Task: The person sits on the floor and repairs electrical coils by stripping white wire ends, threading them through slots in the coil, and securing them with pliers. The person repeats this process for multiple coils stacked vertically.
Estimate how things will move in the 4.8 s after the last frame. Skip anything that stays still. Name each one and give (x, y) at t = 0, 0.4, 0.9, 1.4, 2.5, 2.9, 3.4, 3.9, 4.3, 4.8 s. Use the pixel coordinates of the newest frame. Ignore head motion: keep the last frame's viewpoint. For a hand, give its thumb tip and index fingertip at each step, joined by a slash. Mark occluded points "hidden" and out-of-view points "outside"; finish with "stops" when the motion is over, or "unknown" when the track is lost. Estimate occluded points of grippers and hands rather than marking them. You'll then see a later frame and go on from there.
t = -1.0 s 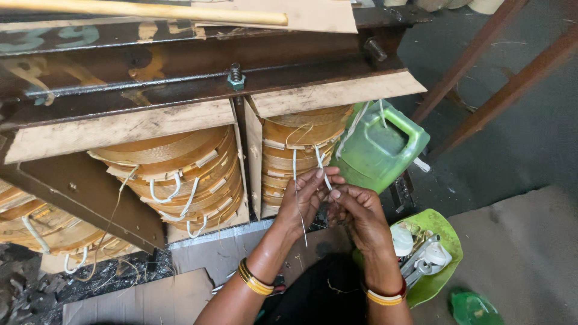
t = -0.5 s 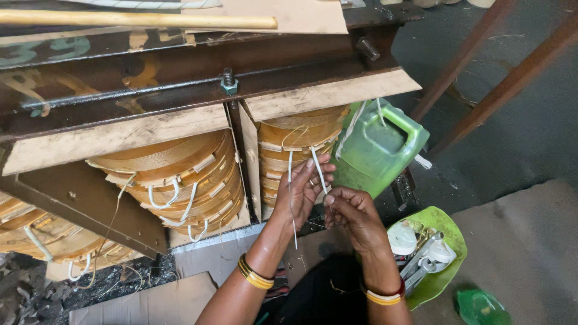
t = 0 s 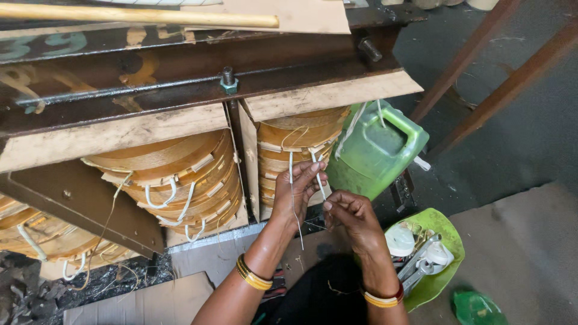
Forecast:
white-sleeved coil wire: (321, 184) (325, 183) (320, 180) (313, 178) (305, 173) (309, 169) (308, 165) (311, 169) (309, 167) (312, 164)
white-sleeved coil wire: (292, 183) (292, 183) (292, 183) (292, 183) (309, 198) (299, 186) (298, 187) (306, 178) (303, 186) (306, 182)
left hand: (316, 166)/(321, 165) (316, 156)/(319, 157) (309, 154)/(321, 156) (275, 199)/(286, 181) (281, 186)/(298, 180) (299, 178)/(298, 172) (294, 165)/(305, 160) (297, 169)/(306, 165) (296, 169)/(304, 163) (302, 170)/(305, 164)
right hand: (326, 204)/(325, 211) (331, 202)/(330, 210) (325, 200)/(321, 208) (315, 175)/(308, 175) (307, 178)/(302, 173) (307, 181)/(302, 175) (310, 169)/(299, 173) (309, 178)/(313, 177) (314, 174)/(304, 175) (307, 172)/(303, 171)

